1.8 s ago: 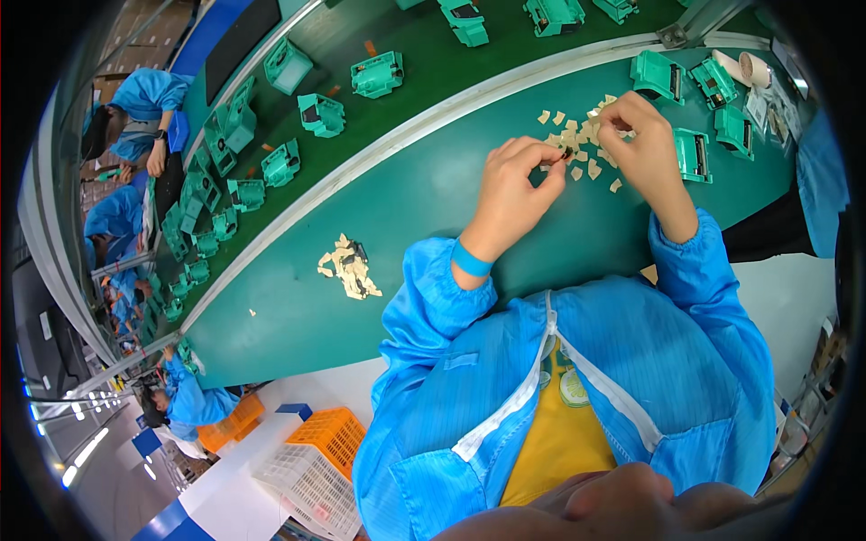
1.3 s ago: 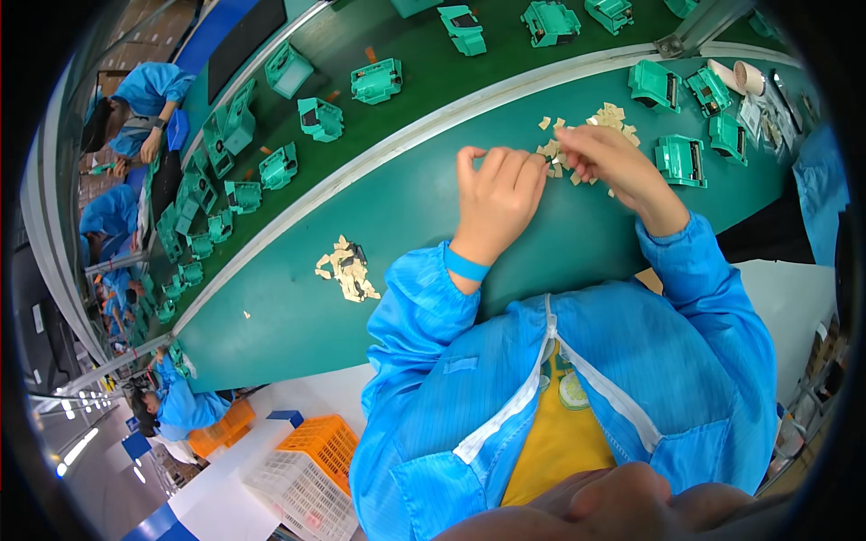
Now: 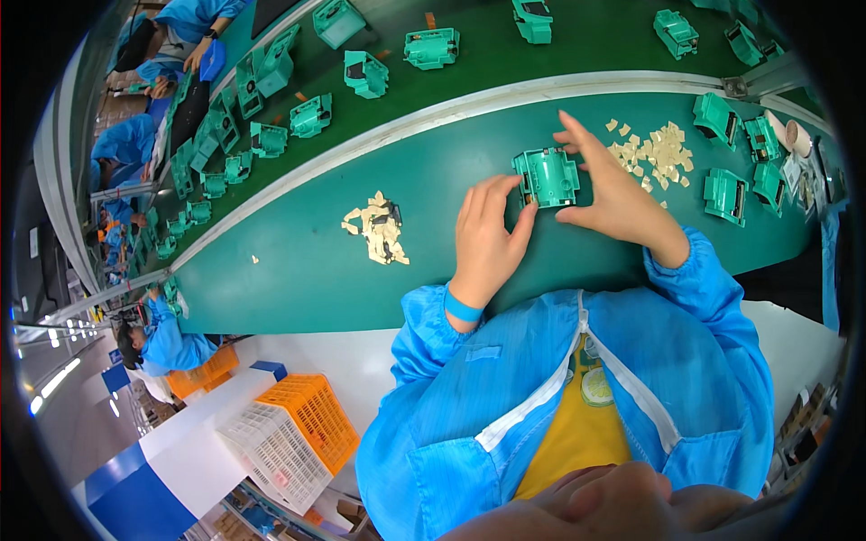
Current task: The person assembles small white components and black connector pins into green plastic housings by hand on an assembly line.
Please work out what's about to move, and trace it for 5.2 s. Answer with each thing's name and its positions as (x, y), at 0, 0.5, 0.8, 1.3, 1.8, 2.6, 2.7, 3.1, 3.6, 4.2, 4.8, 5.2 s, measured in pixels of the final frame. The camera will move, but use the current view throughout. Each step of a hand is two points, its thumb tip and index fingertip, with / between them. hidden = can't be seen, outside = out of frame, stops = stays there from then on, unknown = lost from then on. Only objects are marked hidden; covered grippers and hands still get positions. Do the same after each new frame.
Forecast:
green plastic housing: (547, 177) (552, 176) (579, 85) (578, 27) stops
green plastic housing: (675, 32) (675, 32) (675, 32) (675, 32) (675, 32) (572, 184) (575, 180) (584, 173) (580, 174) (580, 170) (585, 170) (592, 178)
small black connector strip: hidden hidden hidden hidden hidden (528, 126) (546, 140) (607, 194) (609, 195) (606, 194) (599, 201) (605, 193)
left hand: (530, 207)/(518, 182) (543, 215)/(518, 172) (521, 201)/(489, 164) (529, 202)/(502, 167) (525, 199)/(502, 167) (555, 227)/(555, 185) (559, 223)/(558, 182) (581, 218)/(573, 160) (581, 211)/(578, 167) (584, 210)/(577, 169) (585, 205)/(577, 166) (595, 215)/(583, 166)
right hand: (565, 213)/(562, 113) (575, 212)/(573, 120) (581, 115)/(593, 35) (569, 58)/(611, 11) (677, 68)/(709, 35) (596, 195)/(549, 141) (601, 176)/(584, 113) (617, 194)/(621, 193) (608, 207)/(615, 195) (604, 202)/(610, 196) (609, 190)/(620, 182) (605, 198)/(613, 200)

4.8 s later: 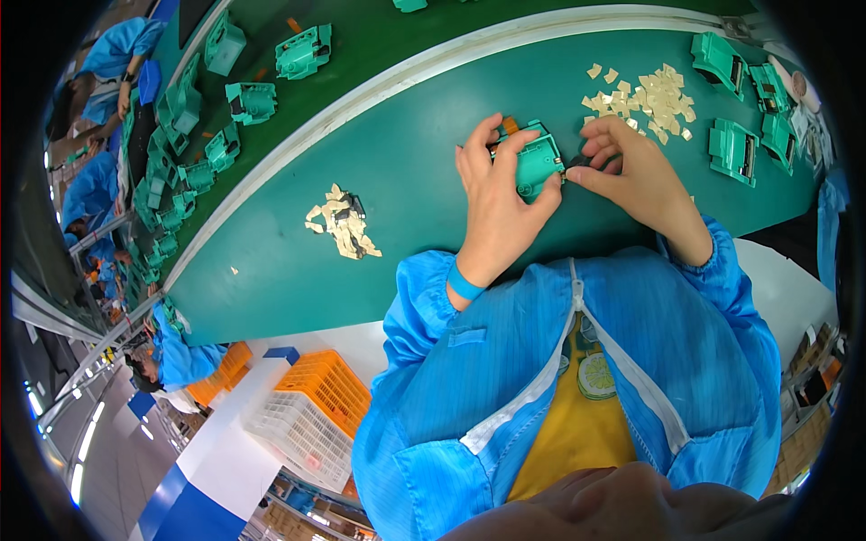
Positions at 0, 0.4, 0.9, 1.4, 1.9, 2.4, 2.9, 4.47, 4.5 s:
green plastic housing: (533, 160) (546, 168) (556, 198) (552, 196) (562, 178) outside outside stops
small black connector strip: (564, 176) (573, 162) (569, 197) (561, 203) (567, 192) hidden hidden hidden hidden
left hand: (548, 181)/(533, 136) (562, 191)/(540, 137) (553, 220)/(538, 161) (545, 214)/(530, 165) (551, 207)/(537, 152) (486, 182)/(467, 163) (354, 182)/(350, 189) (378, 190)/(379, 192) (379, 188)/(382, 190)
right hand: (576, 163)/(592, 149) (574, 168)/(585, 169) (574, 205)/(581, 206) (570, 206)/(582, 209) (579, 184)/(582, 161) outside (591, 44)/(592, 23) (552, 182)/(548, 176) (552, 182)/(548, 175)

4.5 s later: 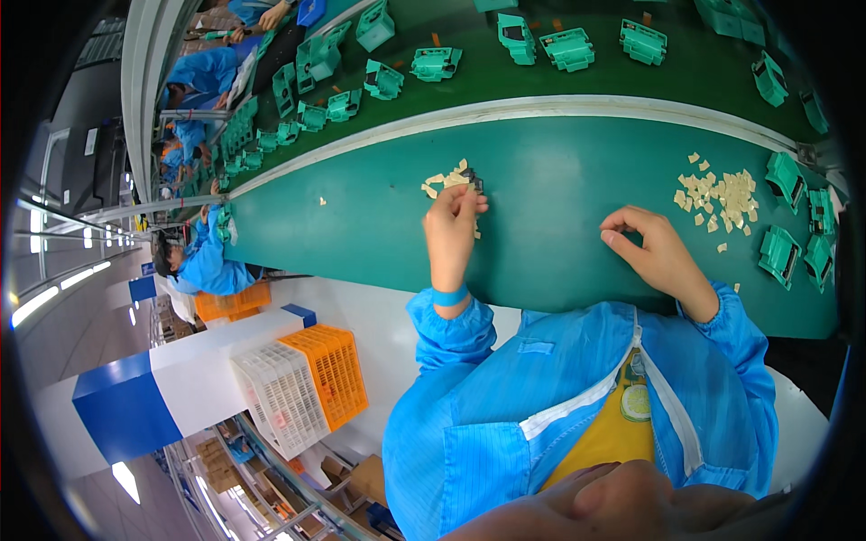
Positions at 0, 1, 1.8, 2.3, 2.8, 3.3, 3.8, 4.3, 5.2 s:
small black connector strip: hidden (627, 203) hidden hidden hidden hidden (710, 227) (727, 214) (715, 212)
left hand: (470, 191)/(471, 194) (618, 202)/(614, 196) (684, 226)/(688, 219) (693, 228)/(696, 222) (694, 228)/(696, 222) (696, 232)/(696, 228) (702, 229)/(702, 224) (700, 196)/(700, 190) (709, 217)/(709, 211)
right hand: (609, 236)/(608, 232) (639, 218)/(631, 213) (699, 232)/(695, 226) (704, 232)/(701, 226) (703, 235)/(702, 230) (706, 235)/(706, 233) (715, 239)/(710, 234) (736, 223)/(729, 211) (720, 224)/(722, 217)

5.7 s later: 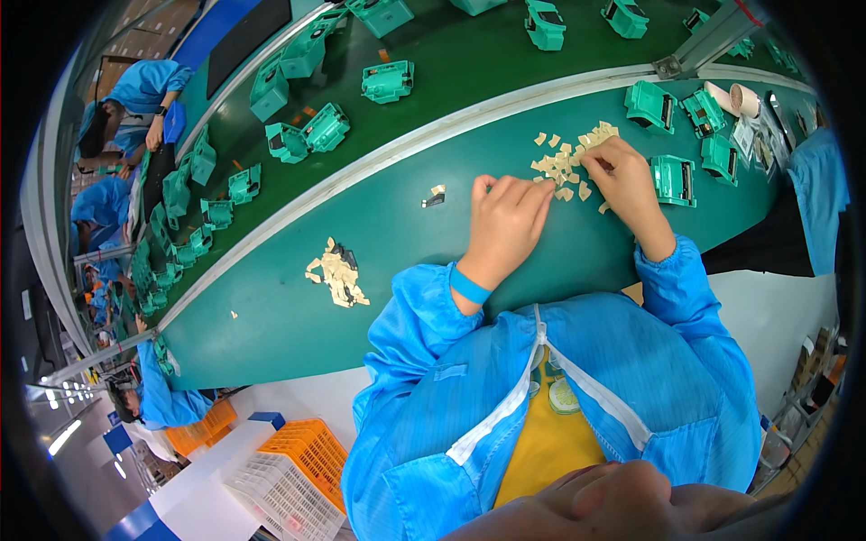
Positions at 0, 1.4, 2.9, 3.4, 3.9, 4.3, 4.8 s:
green plastic housing: (649, 107) (649, 107) (534, 226) (491, 230) (503, 223) stops
small black connector strip: (604, 164) (610, 164) (491, 161) (555, 191) (547, 232) stops
small black connector strip: (434, 197) (366, 243) stops
left hand: (547, 196)/(548, 191) (386, 254)/(365, 245) (509, 236)/(497, 204) (478, 247)/(455, 227) (523, 247)/(516, 208) stops
right hand: (588, 158)/(591, 158) (622, 158)/(619, 165) (542, 234)/(498, 162) (560, 199)/(559, 192) (546, 237)/(555, 231) (538, 240)/(546, 231) (540, 237)/(546, 230)

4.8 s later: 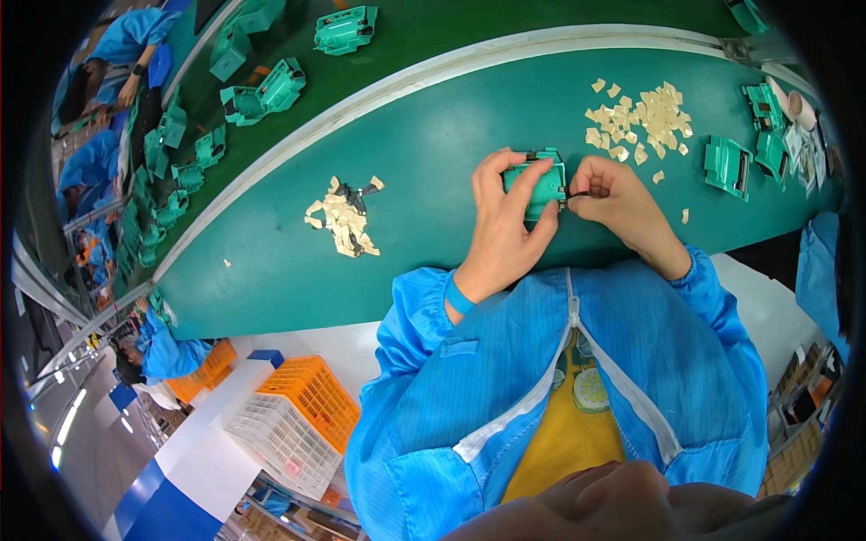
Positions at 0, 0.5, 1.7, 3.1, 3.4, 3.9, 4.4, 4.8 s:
green plastic housing: (536, 184) (537, 183) (541, 178) (532, 184) (545, 218) (512, 224) (536, 241) (537, 248)
small black connector strip: (575, 196) (575, 195) (566, 202) hidden hidden (541, 216) (543, 246) (540, 255)
left hand: (549, 208)/(550, 164) (548, 206)/(550, 163) (551, 205)/(548, 162) (529, 191)/(508, 151) (538, 219)/(520, 175) (528, 232)/(509, 182) (531, 259)/(520, 198) (521, 262)/(517, 206)
right hand: (572, 205)/(580, 197) (573, 205)/(581, 197) (578, 198)/(593, 186) (546, 193)/(558, 178) (545, 204)/(550, 197) (547, 216)/(556, 218) (555, 245)/(562, 243) (548, 259)/(560, 256)

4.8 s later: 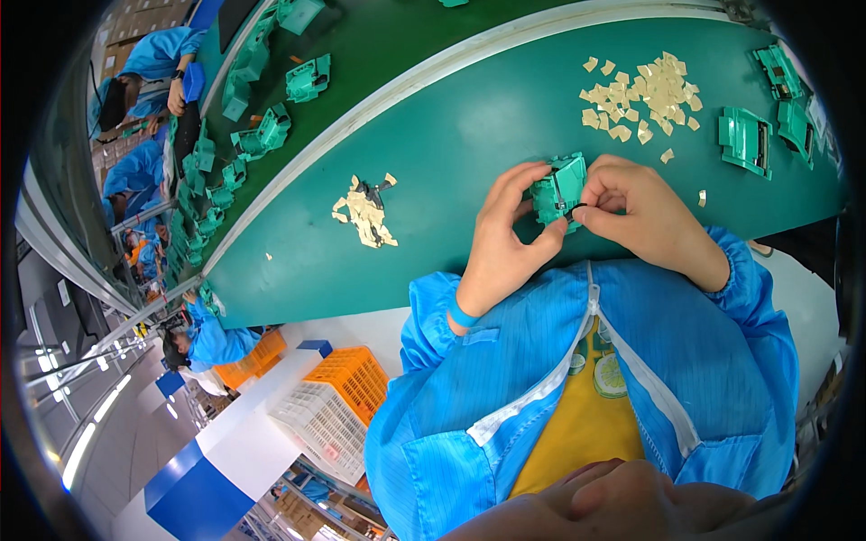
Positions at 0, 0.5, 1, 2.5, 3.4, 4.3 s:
green plastic housing: (559, 191) (559, 193) (564, 191) outside outside outside
left hand: (555, 224)/(548, 168) (556, 226)/(548, 172) (562, 223)/(550, 165) (467, 198)/(453, 187) (385, 165)/(388, 165) (395, 184)/(390, 183)
right hand: (580, 217)/(592, 215) (580, 219)/(592, 215) (580, 203)/(596, 180) outside (496, 433)/(429, 461) (622, 141)/(619, 132)

